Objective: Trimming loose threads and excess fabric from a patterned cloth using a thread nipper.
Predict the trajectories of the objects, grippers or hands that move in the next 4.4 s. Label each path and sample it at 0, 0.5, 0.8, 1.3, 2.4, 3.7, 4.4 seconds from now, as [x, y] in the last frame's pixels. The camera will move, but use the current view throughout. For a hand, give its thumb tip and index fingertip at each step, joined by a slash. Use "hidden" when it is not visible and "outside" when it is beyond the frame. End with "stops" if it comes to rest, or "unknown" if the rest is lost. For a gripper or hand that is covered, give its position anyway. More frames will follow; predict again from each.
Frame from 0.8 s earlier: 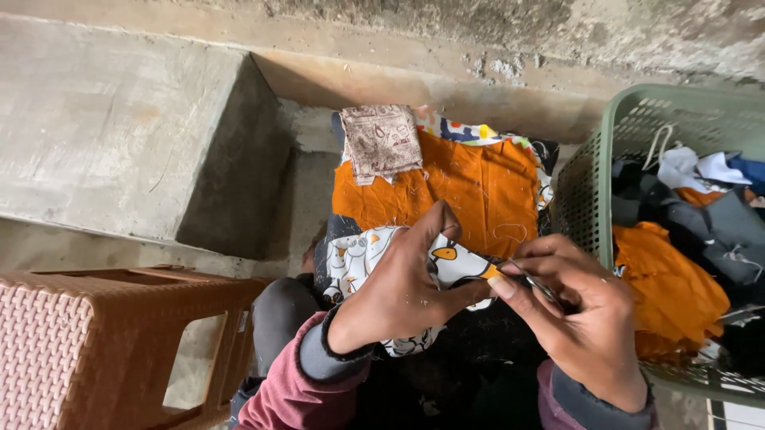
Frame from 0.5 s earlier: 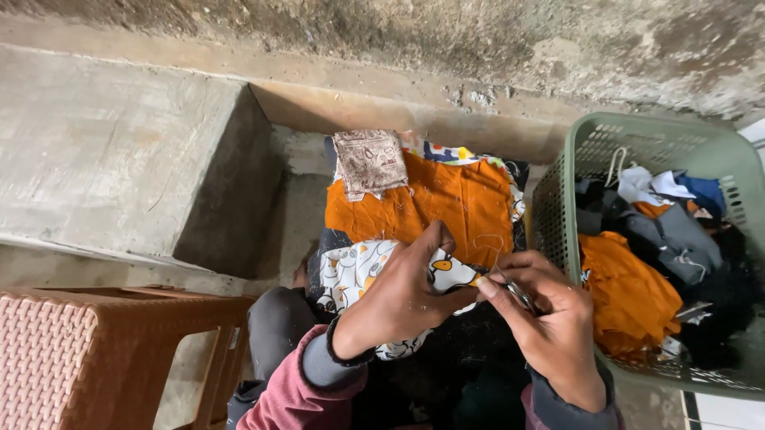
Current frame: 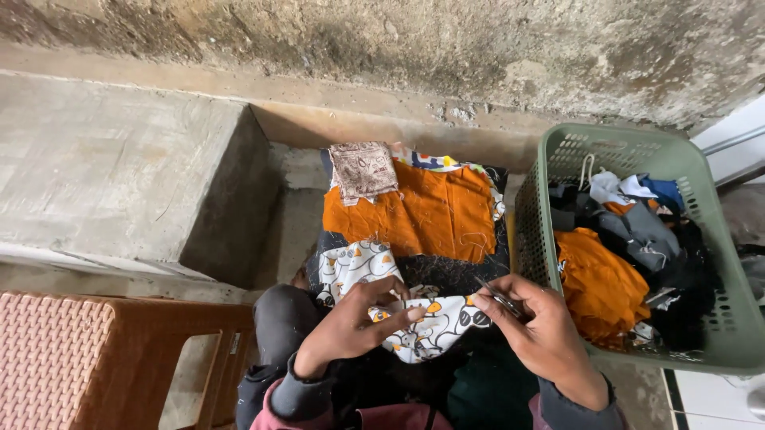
white duck-print cloth: [412, 317] [414, 322] [417, 322] [427, 292] [447, 267] [434, 252] [433, 254]
metal thread nipper: [504, 300] [509, 308] [513, 308] [524, 306] hidden hidden hidden
left hand: [424, 313]/[409, 315] [402, 284]/[396, 303] [434, 325]/[431, 324] [461, 298]/[413, 289] [492, 292]/[429, 249] [466, 271]/[417, 234] [463, 272]/[417, 236]
right hand: [483, 306]/[479, 301] [482, 310]/[476, 284] [486, 310]/[479, 287] [493, 305]/[489, 279] [545, 282]/[515, 265] [515, 263]/[494, 280] [517, 267]/[498, 278]

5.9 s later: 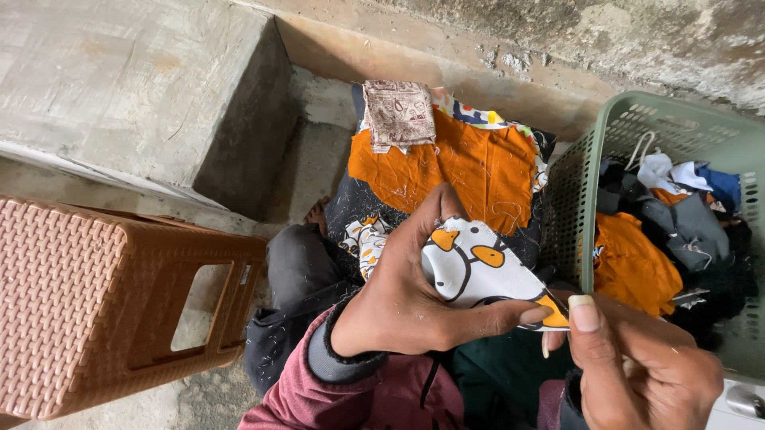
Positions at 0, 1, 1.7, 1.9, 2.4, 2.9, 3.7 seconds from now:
white duck-print cloth: [478, 272] [485, 286] [487, 287] [488, 289] [487, 289] [485, 281] [477, 290]
metal thread nipper: hidden hidden hidden hidden hidden [590, 331] [611, 334]
left hand: [530, 311]/[465, 254] [535, 327]/[474, 261] [535, 327]/[479, 262] [536, 330]/[480, 262] [536, 328]/[480, 265] [534, 316]/[472, 262] [500, 297]/[454, 269]
right hand: [583, 301]/[545, 312] [573, 305]/[544, 333] [573, 305]/[552, 309] [575, 304]/[553, 304] [568, 301]/[574, 368] [545, 312]/[554, 295] [557, 319]/[564, 304]

